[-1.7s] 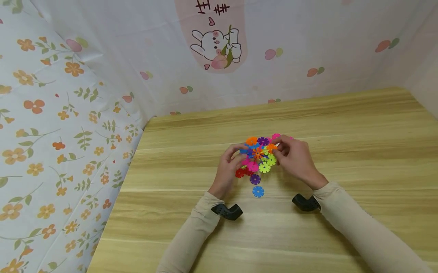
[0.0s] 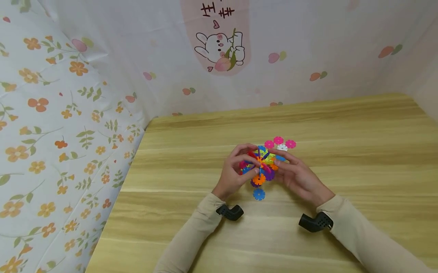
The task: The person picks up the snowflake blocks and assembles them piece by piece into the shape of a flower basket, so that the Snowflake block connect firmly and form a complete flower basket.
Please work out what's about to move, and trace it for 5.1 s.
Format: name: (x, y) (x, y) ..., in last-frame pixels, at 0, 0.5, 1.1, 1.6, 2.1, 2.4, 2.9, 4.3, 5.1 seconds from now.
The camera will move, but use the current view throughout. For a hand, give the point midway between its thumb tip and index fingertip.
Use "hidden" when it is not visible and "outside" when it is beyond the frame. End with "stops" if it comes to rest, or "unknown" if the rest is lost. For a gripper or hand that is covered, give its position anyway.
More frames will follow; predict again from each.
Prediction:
white snowflake block: (282, 148) (282, 148) (282, 148) (282, 148) (282, 148) (282, 148) (277, 147) (267, 151) (268, 151)
left hand: (262, 169) (256, 153) (258, 163) (257, 165) (256, 163) (257, 160) stops
right hand: (274, 155) (276, 158) (275, 160) (288, 148) (286, 150) (283, 148) (283, 150) (270, 147) (271, 148)

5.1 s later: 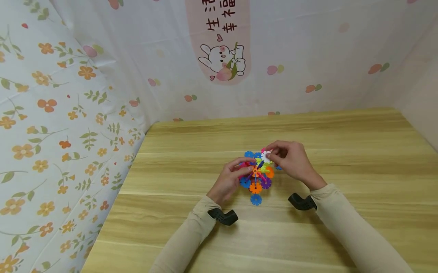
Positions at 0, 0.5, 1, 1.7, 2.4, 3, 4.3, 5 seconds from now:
white snowflake block: (266, 156) (266, 157) (265, 158) (264, 158) (263, 158) (268, 168) (268, 171) (271, 172)
blue snowflake block: (279, 167) (279, 167) (279, 167) (279, 167) (281, 166) (267, 155) (261, 160) (263, 163)
right hand: (268, 154) (267, 155) (267, 158) (270, 153) (282, 169) (269, 155) (264, 161) (264, 153)

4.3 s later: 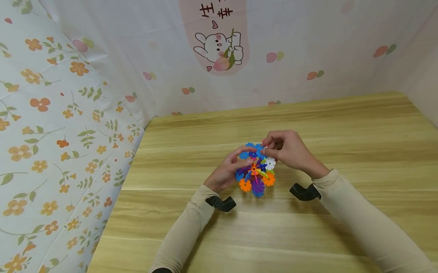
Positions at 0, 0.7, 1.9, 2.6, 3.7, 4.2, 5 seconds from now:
multicolored snowflake block assembly: (255, 171) (257, 172) (250, 172) (249, 170) (251, 168) (252, 170) (250, 160)
white snowflake block: (270, 163) (273, 164) (263, 177) (257, 175) (262, 176) (263, 179) (252, 170)
blue snowflake block: (261, 152) (264, 154) (264, 166) (264, 165) (266, 165) (267, 169) (262, 164)
lime yellow snowflake block: (270, 151) (270, 151) (274, 152) (264, 148) (260, 154) (260, 156) (262, 152)
right hand: (265, 152) (265, 145) (278, 154) (266, 147) (263, 151) (264, 157) (267, 147)

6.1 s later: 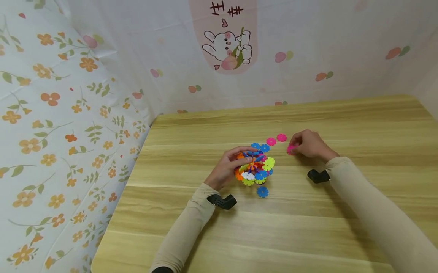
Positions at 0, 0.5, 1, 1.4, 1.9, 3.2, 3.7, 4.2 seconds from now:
multicolored snowflake block assembly: (253, 166) (254, 165) (256, 166) (257, 166) (258, 166) (252, 157) (254, 161) (255, 161)
white snowflake block: (248, 175) (248, 174) (251, 176) (252, 176) (253, 175) (236, 153) stops
blue snowflake block: (261, 174) (261, 173) (263, 174) (265, 174) (266, 173) (244, 164) (244, 168) (246, 167)
lime yellow snowflake block: (270, 162) (270, 162) (271, 163) (272, 162) (273, 163) (257, 165) (256, 171) (257, 170)
pink snowflake block: (291, 149) (275, 150) (268, 152) (266, 151) (266, 152) (265, 157) (266, 165) (267, 164)
right hand: (293, 149) (278, 148) (271, 150) (269, 149) (272, 153) (280, 147) (288, 138) (285, 144)

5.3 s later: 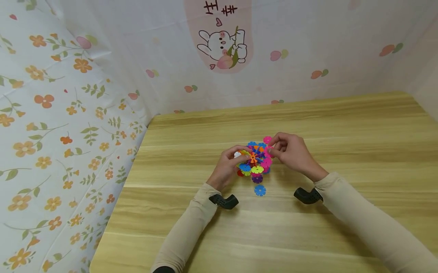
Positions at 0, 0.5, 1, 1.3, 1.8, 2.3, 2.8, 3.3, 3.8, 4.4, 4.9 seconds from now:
multicolored snowflake block assembly: (253, 159) (255, 160) (255, 160) (253, 153) (246, 154) (240, 153) (237, 148) (235, 147) (238, 147) stops
white snowflake block: (237, 155) (239, 156) (238, 154) (239, 147) (232, 144) (229, 143) (225, 133) (224, 131) (227, 132) stops
blue snowflake block: (245, 167) (247, 168) (246, 168) (244, 159) (229, 152) (224, 151) (220, 145) (219, 142) (222, 143) stops
lime yellow snowflake block: (257, 169) (258, 171) (257, 171) (252, 162) (236, 163) (230, 162) (227, 155) (225, 153) (228, 154) stops
pink snowflake block: (266, 162) (267, 164) (266, 164) (263, 158) (246, 163) (239, 163) (236, 157) (234, 153) (237, 155) stops
pink snowflake block: (268, 151) (269, 153) (268, 153) (266, 150) (255, 158) (249, 159) (244, 154) (243, 150) (246, 152) stops
blue snowflake block: (266, 169) (266, 169) (266, 169) (266, 169) (266, 169) (266, 169) (261, 164) (262, 152) (254, 142) stops
left hand: (253, 154) (255, 155) (255, 153) (249, 143) (242, 142) (240, 142) (237, 140) (236, 137) (239, 139) stops
right hand: (272, 150) (271, 152) (271, 152) (270, 148) (263, 156) (268, 171) (264, 166) (264, 156) (256, 140) stops

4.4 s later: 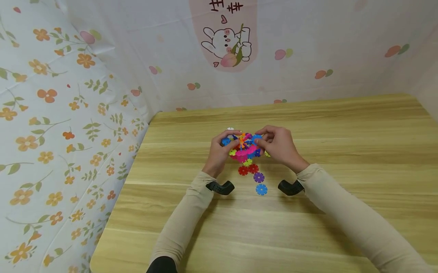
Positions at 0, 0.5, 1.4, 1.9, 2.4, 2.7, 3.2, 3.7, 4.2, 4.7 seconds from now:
white snowflake block: (231, 130) (231, 130) (236, 127) (234, 129) (240, 133) (239, 133) (240, 131) (242, 131) (244, 133) (247, 136)
blue snowflake block: (225, 141) (226, 143) (230, 137) (226, 133) (231, 135) (230, 134) (231, 134) (233, 134) (234, 135) (237, 137)
lime yellow snowflake block: (233, 152) (232, 154) (228, 143) (224, 143) (225, 144) (225, 144) (226, 143) (228, 144) (229, 146) (232, 148)
pink snowflake block: (242, 152) (241, 154) (239, 150) (232, 152) (231, 155) (231, 155) (232, 154) (235, 156) (236, 157) (240, 159)
pink snowflake block: (250, 149) (250, 152) (249, 150) (240, 153) (239, 158) (238, 158) (240, 156) (244, 157) (246, 158) (248, 161)
blue snowflake block: (257, 140) (254, 141) (254, 143) (250, 146) (250, 154) (249, 154) (250, 151) (255, 152) (256, 153) (258, 156)
lime yellow snowflake block: (268, 154) (268, 154) (268, 154) (268, 154) (270, 152) (272, 153) (262, 140) (259, 142) (258, 144) (259, 146)
left hand: (243, 136) (243, 137) (243, 134) (240, 137) (242, 142) (242, 142) (243, 141) (245, 141) (248, 142) (250, 146)
right hand: (257, 138) (257, 137) (259, 141) (264, 145) (273, 155) (276, 152) (266, 139) (262, 140) (263, 144) (263, 145)

